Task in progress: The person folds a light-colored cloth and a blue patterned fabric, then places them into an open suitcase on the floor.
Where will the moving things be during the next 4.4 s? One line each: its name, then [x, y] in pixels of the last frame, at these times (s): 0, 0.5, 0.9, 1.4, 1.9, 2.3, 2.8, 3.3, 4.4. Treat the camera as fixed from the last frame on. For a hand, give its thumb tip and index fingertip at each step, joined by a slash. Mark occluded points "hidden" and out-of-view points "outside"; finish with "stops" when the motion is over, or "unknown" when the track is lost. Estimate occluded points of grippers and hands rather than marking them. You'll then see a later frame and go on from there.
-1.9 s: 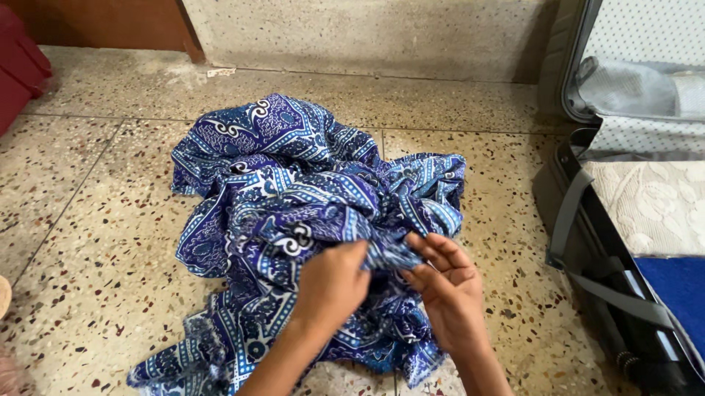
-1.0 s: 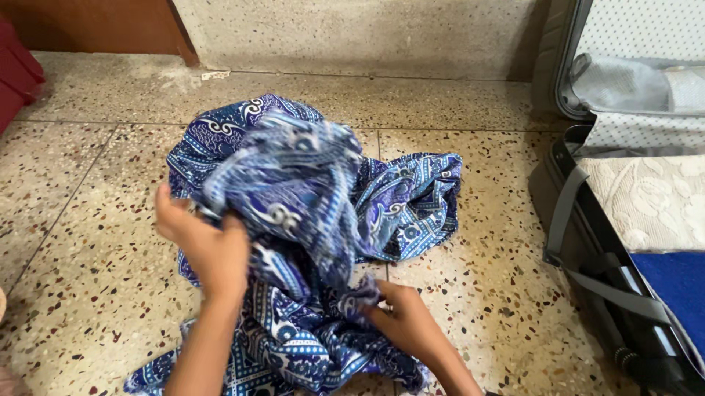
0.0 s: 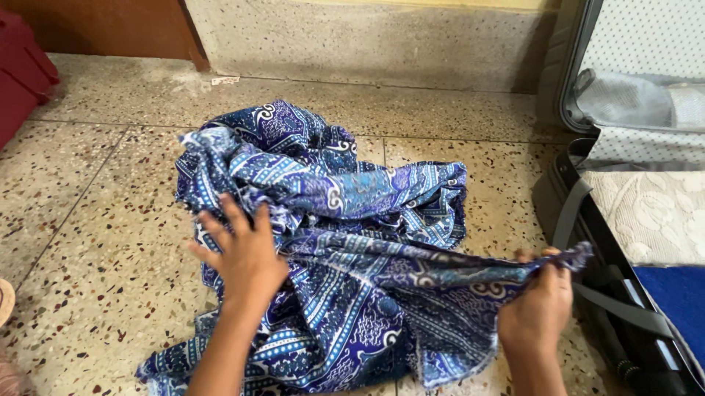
left hand: [281, 260]/[264, 199] [411, 278]/[408, 255] [411, 288]/[408, 284] [373, 270]/[357, 272] [379, 263]/[371, 269] [383, 270]/[376, 269] [295, 243]/[299, 225] [273, 235]/[270, 216] [331, 262]/[330, 259]
right hand: [549, 259]/[545, 252] [424, 278]/[426, 261] [418, 272]/[410, 265] [556, 249]/[543, 245] [486, 256]/[487, 240] [418, 278]/[423, 289] [428, 284]/[435, 287] [591, 267]/[560, 293] [452, 283]/[438, 280]

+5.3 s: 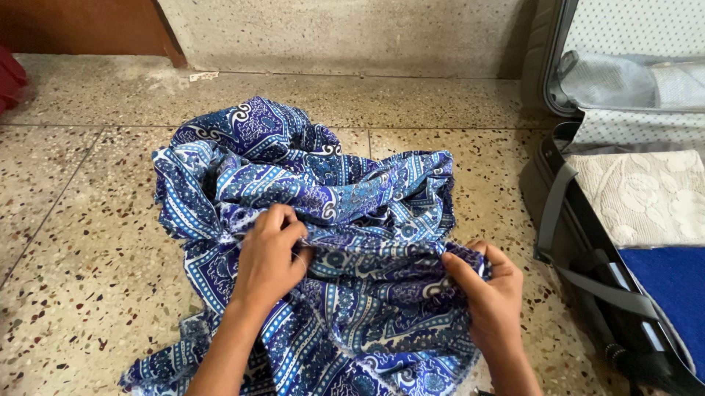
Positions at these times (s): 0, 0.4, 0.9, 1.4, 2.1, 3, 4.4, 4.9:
left hand: [309, 249]/[302, 237] [339, 247]/[324, 248] [380, 271]/[374, 270] [333, 277]/[328, 265] [278, 241]/[259, 252] [389, 292]/[378, 285] [284, 244]/[281, 191] [258, 230]/[268, 210]
right hand: [449, 259]/[460, 261] [444, 261]/[448, 250] [392, 289]/[411, 238] [480, 260]/[470, 252] [458, 270]/[439, 254] [389, 299]/[392, 279] [422, 281]/[411, 274] [466, 277]/[459, 265]

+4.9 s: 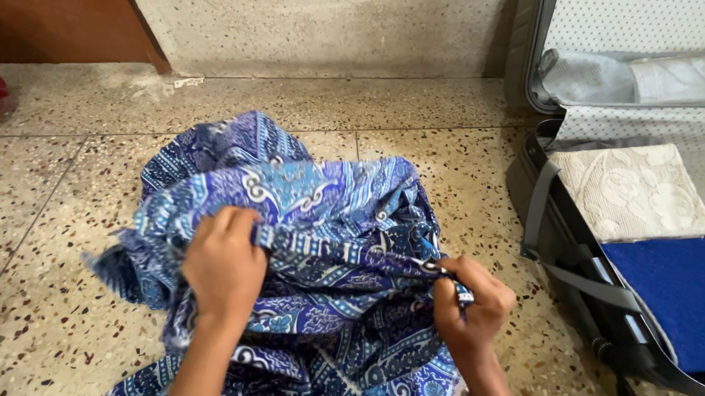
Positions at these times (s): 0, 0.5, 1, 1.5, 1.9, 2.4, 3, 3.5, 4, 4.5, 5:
blue patterned fabric: [292, 262] [305, 265] [290, 264] [291, 268] [292, 267] [292, 276] [291, 276] [286, 275] stops
left hand: [244, 236]/[254, 216] [243, 238]/[252, 215] [314, 251]/[317, 243] [362, 282]/[367, 272] [289, 218]/[255, 195] [278, 252]/[243, 200] [337, 274]/[348, 264] [245, 213]/[245, 203] [314, 252]/[300, 231] [380, 278]/[368, 280] [324, 263]/[331, 259]
right hand: [451, 277]/[443, 266] [551, 277]/[532, 266] [451, 252]/[464, 251] [364, 298]/[371, 271] [397, 291]/[396, 281] [468, 267]/[462, 268] [458, 276]/[461, 279] [435, 260]/[438, 255] [451, 251]/[460, 255] [380, 309]/[381, 252] [393, 302]/[396, 290]

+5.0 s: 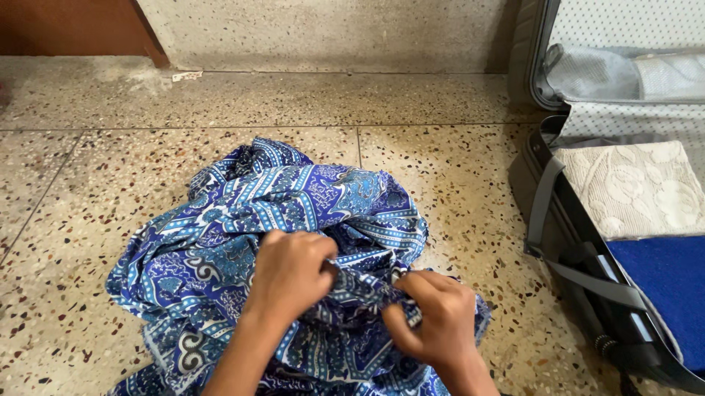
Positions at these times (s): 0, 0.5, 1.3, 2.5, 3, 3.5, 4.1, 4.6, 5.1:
blue patterned fabric: [286, 277] [282, 274] [281, 279] [306, 313] [311, 299] [309, 312] [322, 370] [308, 393] [302, 376]
left hand: [326, 262]/[333, 258] [259, 242]/[229, 205] [286, 231]/[286, 228] [283, 285]/[285, 274] [290, 297]/[291, 290] [294, 296]/[293, 289] [156, 290]/[151, 275] outside [234, 286]/[231, 273]
right hand: [396, 303]/[400, 290] [393, 327]/[399, 308] [410, 275]/[420, 273] [357, 373]/[347, 333] [373, 350]/[368, 316] [377, 392]/[382, 350] [507, 292]/[504, 274] [677, 152]/[666, 133] [606, 285]/[609, 268]

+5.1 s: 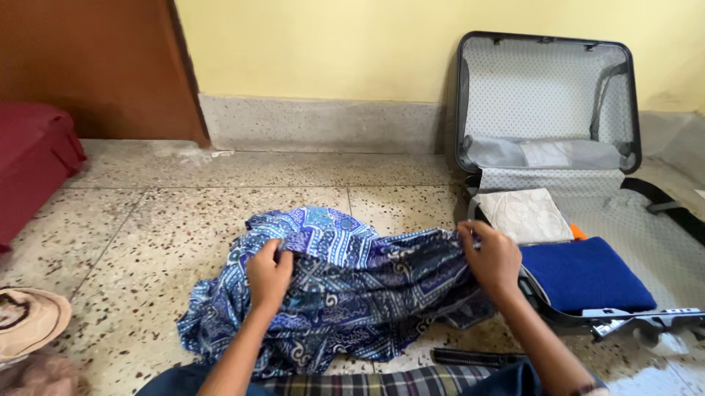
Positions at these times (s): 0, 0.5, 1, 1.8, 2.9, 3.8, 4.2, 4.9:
blue patterned fabric: [325, 291] [324, 277] [325, 271] [315, 271] [322, 260] stops
left hand: [287, 251]/[284, 246] [338, 252]/[336, 246] [378, 277]/[381, 270] [285, 273]/[265, 233] [382, 267]/[380, 260] [303, 238]/[309, 231] [318, 233]/[322, 231] [362, 260]/[360, 258]
right hand: [460, 229]/[465, 225] [429, 262]/[430, 256] [384, 286]/[381, 268] [445, 253]/[443, 245] [401, 272]/[396, 259] [400, 281]/[399, 272] [435, 260]/[435, 250] [413, 277]/[410, 266]

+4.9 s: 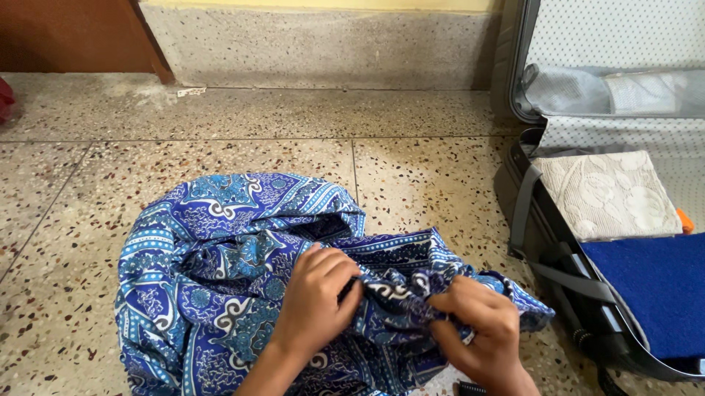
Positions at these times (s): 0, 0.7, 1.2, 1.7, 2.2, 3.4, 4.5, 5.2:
left hand: [360, 279]/[357, 276] [264, 241]/[266, 234] [303, 254]/[302, 245] [379, 304]/[371, 303] [384, 323]/[376, 312] [212, 233]/[223, 226] [362, 298]/[359, 294] [301, 247]/[315, 238]
right hand: [441, 320]/[438, 305] [454, 318]/[453, 301] [441, 299]/[440, 269] [403, 350]/[384, 275] [403, 341]/[398, 324] [411, 327]/[411, 320] [406, 344]/[415, 324] [412, 337]/[431, 325]

